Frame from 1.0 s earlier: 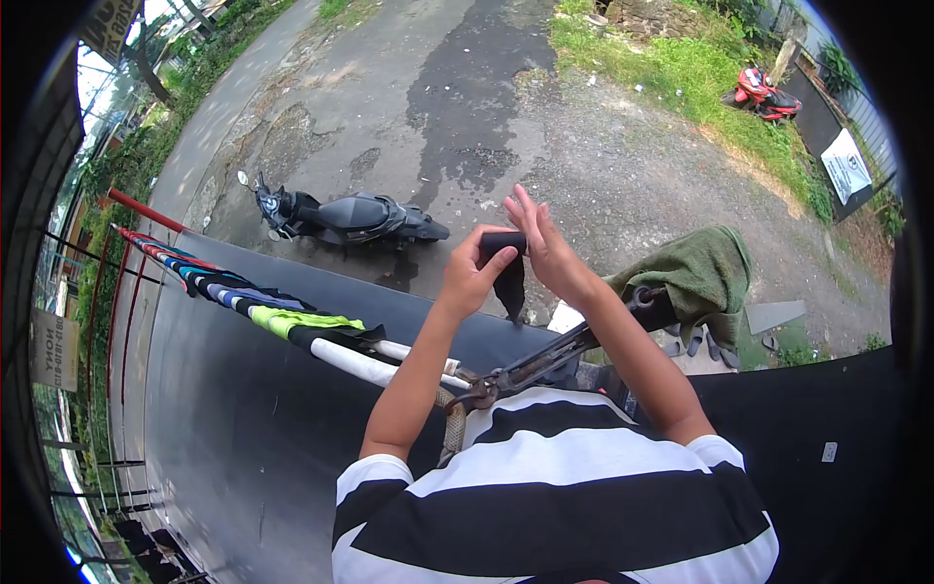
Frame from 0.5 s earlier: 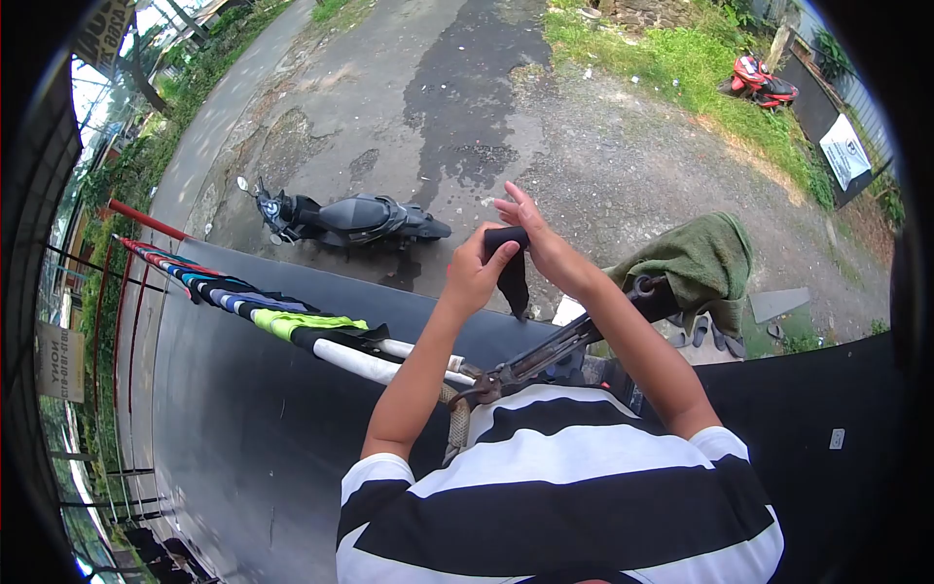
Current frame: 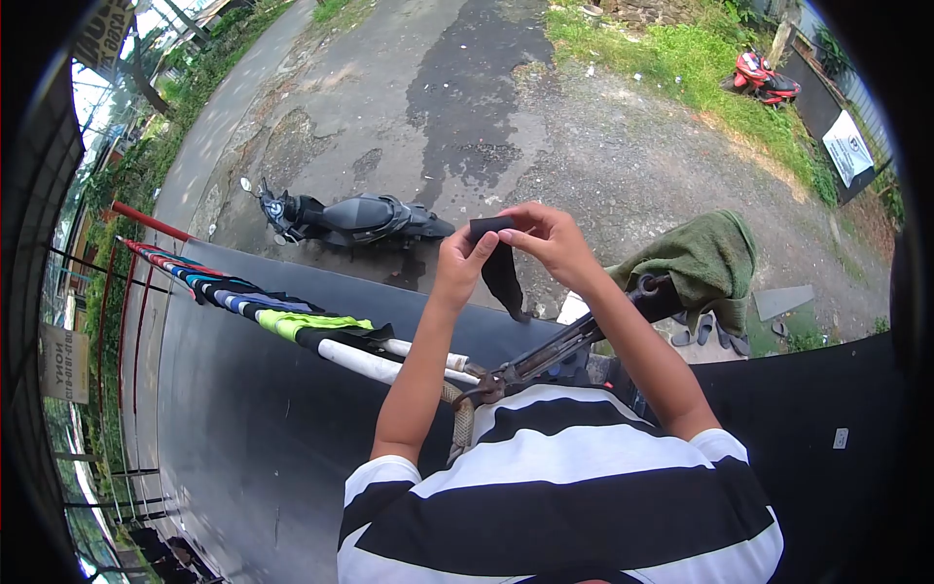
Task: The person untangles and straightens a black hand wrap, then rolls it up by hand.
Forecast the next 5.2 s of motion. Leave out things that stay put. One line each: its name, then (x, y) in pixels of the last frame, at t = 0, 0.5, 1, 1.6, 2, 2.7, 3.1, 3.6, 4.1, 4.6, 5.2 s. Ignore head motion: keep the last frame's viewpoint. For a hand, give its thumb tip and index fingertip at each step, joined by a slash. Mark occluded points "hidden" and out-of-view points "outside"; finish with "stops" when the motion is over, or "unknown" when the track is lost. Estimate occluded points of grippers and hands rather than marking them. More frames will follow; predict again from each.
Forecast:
left hand: (493, 234)/(499, 226) (513, 249)/(519, 237) (490, 231)/(512, 240) (489, 231)/(502, 233) (491, 230)/(496, 226) (489, 227)/(493, 222) (486, 227)/(488, 221) (491, 229)/(489, 219) (497, 233)/(489, 218) (496, 231)/(496, 224) (508, 242)/(502, 220)
right hand: (506, 236)/(501, 221) (516, 218)/(519, 203) (509, 235)/(511, 216) (508, 239)/(509, 223) (508, 235)/(507, 220) (511, 226)/(509, 218) (506, 243)/(502, 216) (512, 237)/(503, 216) (522, 230)/(505, 207) (508, 237)/(502, 220) (512, 228)/(510, 220)

